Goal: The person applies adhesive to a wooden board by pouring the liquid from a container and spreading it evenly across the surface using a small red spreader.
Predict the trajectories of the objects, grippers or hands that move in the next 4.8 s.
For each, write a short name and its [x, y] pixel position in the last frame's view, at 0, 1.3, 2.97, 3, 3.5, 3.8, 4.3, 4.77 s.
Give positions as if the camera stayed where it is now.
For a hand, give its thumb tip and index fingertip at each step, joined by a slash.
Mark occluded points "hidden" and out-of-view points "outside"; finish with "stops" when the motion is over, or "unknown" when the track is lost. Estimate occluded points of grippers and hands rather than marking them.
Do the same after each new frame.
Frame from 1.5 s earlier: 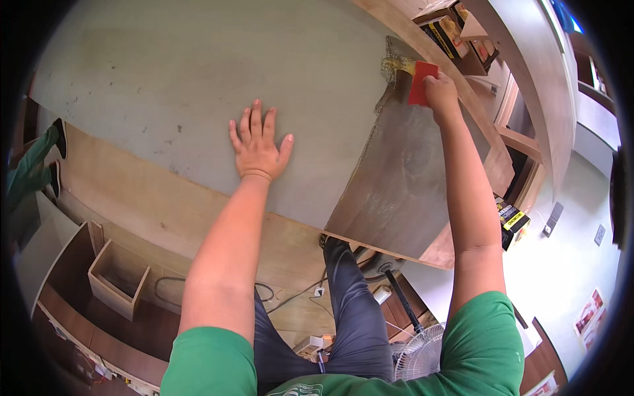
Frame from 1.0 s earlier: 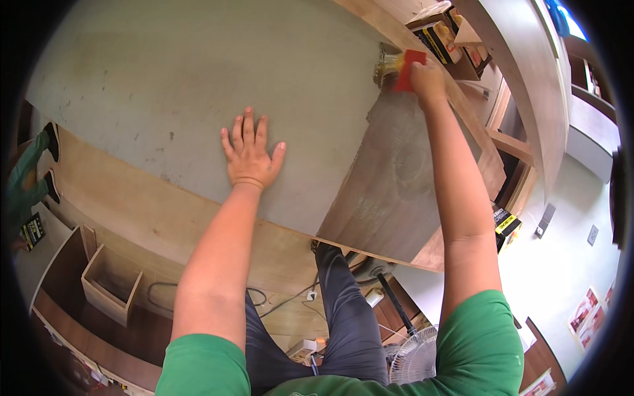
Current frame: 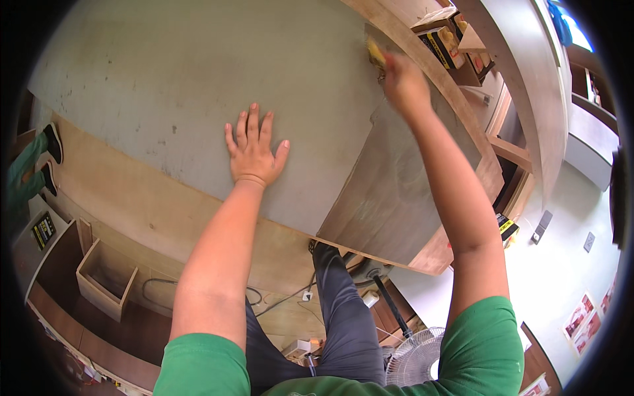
red plastic spreader: [386, 63] [308, 254] [326, 153] [321, 164] [294, 235] [369, 63] [404, 75] [396, 56]
left hand: [283, 143]/[268, 112] [285, 138]/[270, 110] [212, 104]/[196, 81] [212, 104]/[196, 80] [210, 102]/[192, 79] [206, 109]/[192, 84] [210, 110]/[197, 85] [211, 112]/[198, 86]
right hand: [386, 65]/[385, 56] [321, 269]/[316, 252] [340, 174]/[331, 152] [336, 186]/[327, 163] [304, 248]/[298, 232] [365, 77]/[369, 60] [400, 67]/[397, 68] [404, 64]/[404, 55]

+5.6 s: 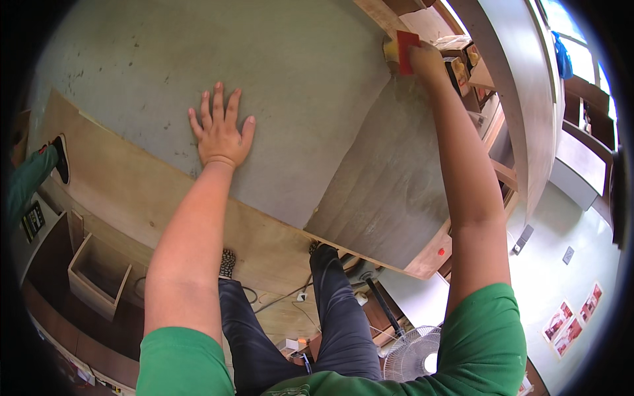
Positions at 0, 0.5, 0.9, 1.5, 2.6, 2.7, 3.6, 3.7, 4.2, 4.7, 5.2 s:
red plastic spreader: [407, 52] [404, 80] [382, 49] [329, 144] [385, 59] [381, 69] [399, 55] [398, 55] [366, 44] [323, 114] [265, 241]
right hand: [408, 48]/[406, 43] [404, 83]/[403, 78] [384, 52]/[382, 48] [339, 167]/[332, 144] [381, 75]/[387, 63] [377, 85]/[380, 75] [399, 51]/[401, 51] [399, 54]/[401, 53] [363, 39]/[366, 42] [328, 130]/[328, 125] [277, 256]/[272, 241]

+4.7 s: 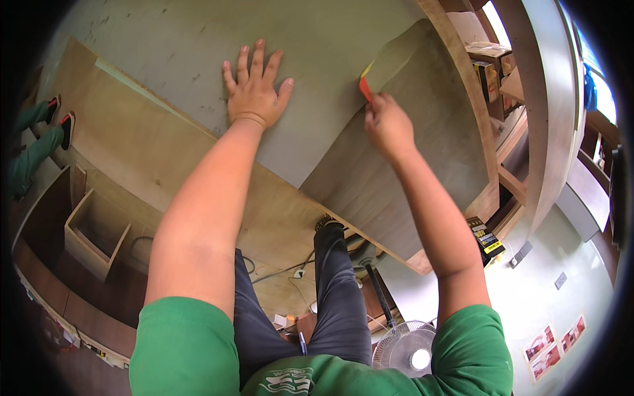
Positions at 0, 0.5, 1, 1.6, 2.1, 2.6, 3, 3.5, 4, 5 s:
red plastic spreader: [367, 91] [285, 210] [366, 72] [292, 221] [404, 81] [399, 64] [335, 168] [335, 174] [322, 144] [321, 188]
right hand: [370, 108]/[369, 103] [294, 227]/[292, 211] [376, 84]/[368, 71] [309, 231]/[297, 215] [416, 98]/[402, 79] [404, 70]/[397, 61] [345, 180]/[337, 166] [350, 185]/[340, 164] [334, 164]/[330, 148] [330, 207]/[319, 196]

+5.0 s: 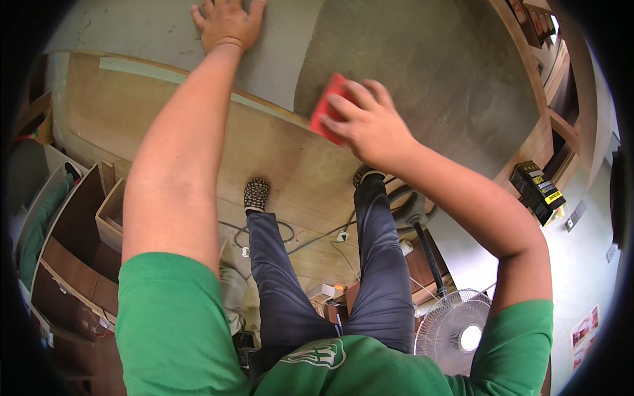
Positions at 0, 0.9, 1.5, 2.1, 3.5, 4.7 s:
red plastic spreader: [331, 110] [389, 67] [524, 113] [514, 77] [413, 126] [447, 193]
left hand: [256, 0]/outside [242, 1]/outside [252, 2]/outside [250, 7]/outside [242, 0]/outside unknown
right hand: [347, 133]/[331, 120] [401, 87]/[383, 76] [527, 105]/[524, 104] [515, 67]/[512, 64] [414, 156]/[409, 136] [447, 199]/[447, 189]

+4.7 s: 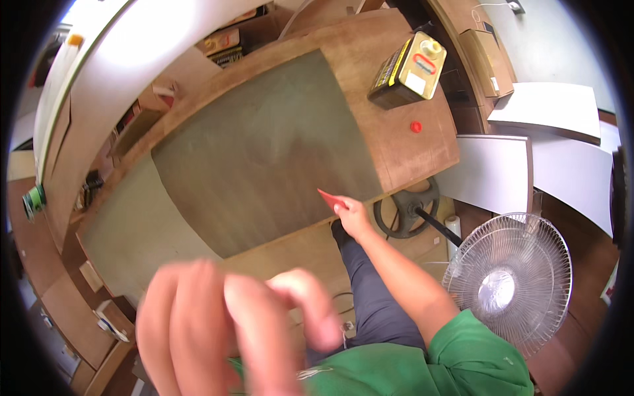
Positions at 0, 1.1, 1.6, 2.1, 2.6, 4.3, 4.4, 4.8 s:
red plastic spreader: [332, 201] [365, 230] [379, 340] [350, 322] [336, 319] [155, 358] [168, 353] [230, 344]
black and yellow adhesive can: [407, 71] [150, 217] [83, 299] [70, 305] [69, 319] [72, 327] stops
left hand: [227, 389]/[277, 381] [210, 245]/[143, 206] [103, 286]/[75, 258] [84, 281]/[69, 246] [84, 286]/[68, 251] [83, 278]/[72, 248] stops
right hand: [335, 205]/[331, 198] [365, 230]/[362, 225] [378, 343]/[379, 336] [349, 325]/[348, 318] [336, 323]/[334, 317] [162, 369]/[165, 368] [175, 366]/[178, 364] [229, 347]/[234, 344]

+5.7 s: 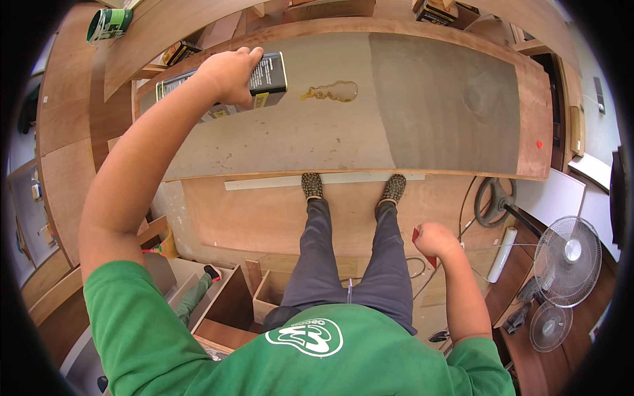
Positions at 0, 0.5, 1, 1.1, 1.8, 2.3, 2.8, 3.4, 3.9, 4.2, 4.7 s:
red plastic spreader: [423, 246] [416, 238] [344, 98] [335, 93] [395, 109] [385, 124] [268, 149] [305, 140] [370, 97] [353, 78] [369, 71]
black and yellow adhesive can: [234, 87] [242, 93] [263, 104] [265, 105] [221, 93] [202, 81] [208, 94] stops
left hand: [241, 100]/[255, 51] [230, 114]/[221, 67] [241, 133]/[231, 92] [244, 135]/[233, 94] [236, 117]/[208, 103] [213, 92]/[188, 94] [224, 121]/[199, 140] [268, 115]/[252, 116] [274, 116]/[254, 114] unknown
right hand: [420, 239]/[420, 240] [415, 230]/[413, 229] [349, 92]/[344, 84] [338, 83]/[333, 76] [410, 108]/[404, 101] [394, 120]/[392, 113] [239, 188]/[218, 174] [328, 147]/[324, 142] [371, 96]/[369, 93] [357, 87]/[357, 84] [368, 69]/[365, 68]

